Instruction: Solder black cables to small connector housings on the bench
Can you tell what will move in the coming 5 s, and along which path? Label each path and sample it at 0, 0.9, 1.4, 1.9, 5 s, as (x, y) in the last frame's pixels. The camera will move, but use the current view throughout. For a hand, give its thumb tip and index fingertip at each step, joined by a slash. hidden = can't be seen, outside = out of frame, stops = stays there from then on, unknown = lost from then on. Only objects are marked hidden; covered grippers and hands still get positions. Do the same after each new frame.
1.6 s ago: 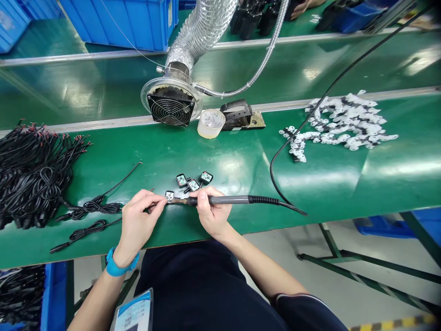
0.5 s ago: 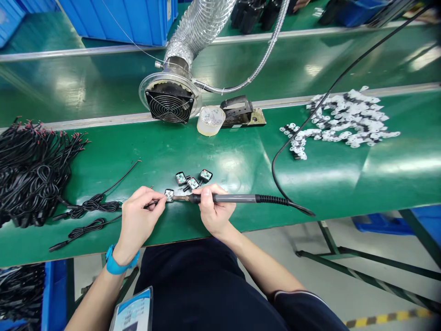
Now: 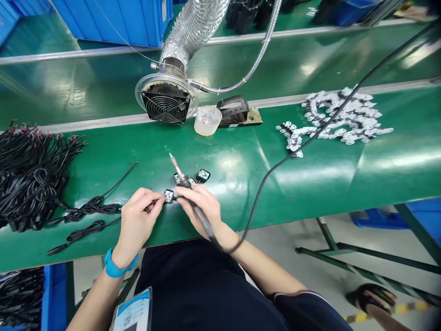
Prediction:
soldering iron: (196, 206) (212, 203) (228, 205) (225, 204) hidden
left hand: (161, 199)/(165, 201) (163, 201)/(169, 202) (166, 202)/(169, 203) (166, 202)/(169, 202) (120, 145)/(126, 143)
right hand: (180, 201)/(175, 190) (194, 194)/(186, 186) (200, 194)/(189, 202) (198, 193)/(188, 202) unknown

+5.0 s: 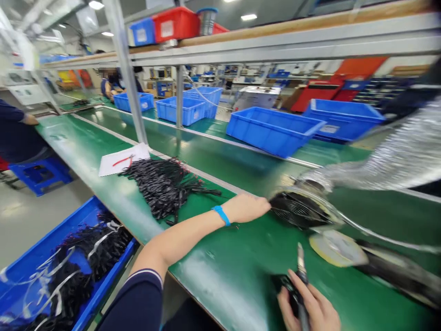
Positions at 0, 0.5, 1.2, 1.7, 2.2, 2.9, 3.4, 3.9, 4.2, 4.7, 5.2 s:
soldering iron: hidden (305, 301) (319, 329) (321, 329) outside outside outside outside outside outside outside
small black connector housing: hidden hidden (296, 296) (293, 297) (283, 294) stops
left hand: (261, 205)/(261, 205) (227, 209)/(217, 207) (274, 290)/(282, 294) (276, 290)/(279, 293) (275, 292)/(278, 296) (278, 295)/(270, 299) (277, 296)/(271, 302) (279, 296)/(273, 303) (277, 296)/(273, 304) (277, 296)/(274, 306) (278, 297)/(276, 307)

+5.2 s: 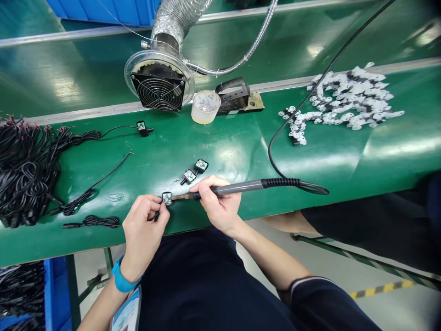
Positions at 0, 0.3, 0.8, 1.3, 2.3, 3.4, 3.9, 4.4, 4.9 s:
soldering iron: (231, 188) (230, 193) (213, 205) (186, 208) (236, 208) (226, 203) (234, 206) (200, 193) (197, 193)
small black connector housing: (167, 198) (167, 198) (162, 202) (163, 202) (168, 198) (168, 196) (169, 197) (168, 198) (141, 137)
bundled black cable: (100, 221) (100, 221) (91, 230) (92, 229) (97, 222) (98, 220) (99, 220) (95, 221) (72, 205)
bundled black cable: (78, 200) (78, 200) (78, 200) (78, 200) (78, 200) (78, 200) (78, 200) (78, 200) (89, 192)
left hand: (163, 204)/(163, 215) (163, 204)/(162, 215) (159, 209)/(159, 219) (160, 211)/(166, 210) (162, 206)/(166, 204) (164, 205)/(167, 204) (165, 204)/(167, 205) (169, 208)/(166, 196) (143, 146)/(135, 139)
right hand: (201, 184)/(192, 194) (201, 188)/(191, 197) (188, 195)/(181, 190) (171, 207)/(164, 188) (206, 198)/(196, 207) (198, 195)/(189, 205) (207, 186)/(199, 182) (191, 184)/(184, 170) (191, 183)/(183, 170)

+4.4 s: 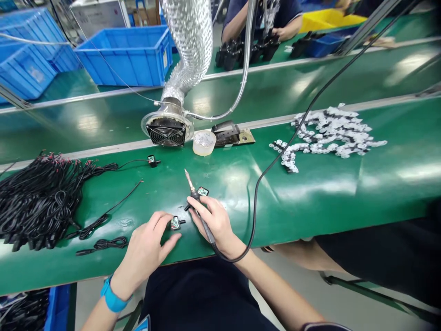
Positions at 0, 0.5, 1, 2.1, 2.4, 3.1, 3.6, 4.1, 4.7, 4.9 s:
soldering iron: (203, 219) (201, 218) (200, 220) (203, 220) (201, 229) (192, 227) (240, 226) (225, 218) stops
small black connector housing: (175, 222) (154, 169) (157, 167) stops
small black connector housing: (191, 204) (188, 205) (186, 206) (185, 208) (181, 217) (177, 220) stops
bundled black cable: (111, 243) (92, 227) hidden (106, 180) stops
bundled black cable: (94, 226) (104, 217) (114, 208) (92, 228) (111, 236) (112, 236) (114, 235) stops
left hand: (176, 232)/(173, 221) (154, 175)/(148, 170) (119, 218)/(117, 219) (147, 192)/(147, 195) (168, 223)/(170, 223) (169, 221)/(173, 221) (171, 222)/(173, 223) (173, 222)/(173, 226) stops
right hand: (195, 210)/(188, 197) (195, 209)/(188, 197) (193, 211)/(185, 199) (193, 215)/(188, 201) (188, 224)/(184, 208) (179, 226)/(174, 207) (212, 214)/(202, 218) (204, 212)/(197, 222) stops

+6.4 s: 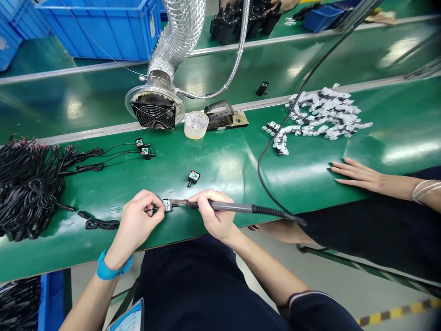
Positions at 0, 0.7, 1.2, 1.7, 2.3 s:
soldering iron: (224, 206) (218, 205) (212, 204) stops
right hand: (196, 197)/(187, 201) (194, 198)/(186, 210) (189, 198)/(183, 208) stops

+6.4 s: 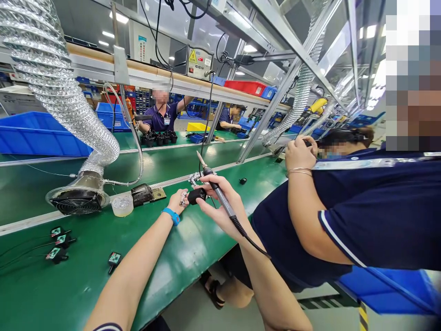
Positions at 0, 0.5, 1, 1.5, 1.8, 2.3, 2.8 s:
soldering iron: (222, 198) (227, 196) (220, 199) (157, 261) (135, 284) (130, 290) (133, 287)
black power adapter: (197, 196) (199, 193) (193, 199) (131, 265) (108, 287) (104, 289) (108, 284)
small white plastic piece: hidden hidden (179, 209) outside outside outside hidden
right hand: (198, 199)/(202, 180) (202, 198)/(206, 178) (196, 203)/(201, 183) (138, 267)/(144, 246) (111, 293)/(120, 269) (107, 296)/(119, 274) (114, 286)/(123, 266)

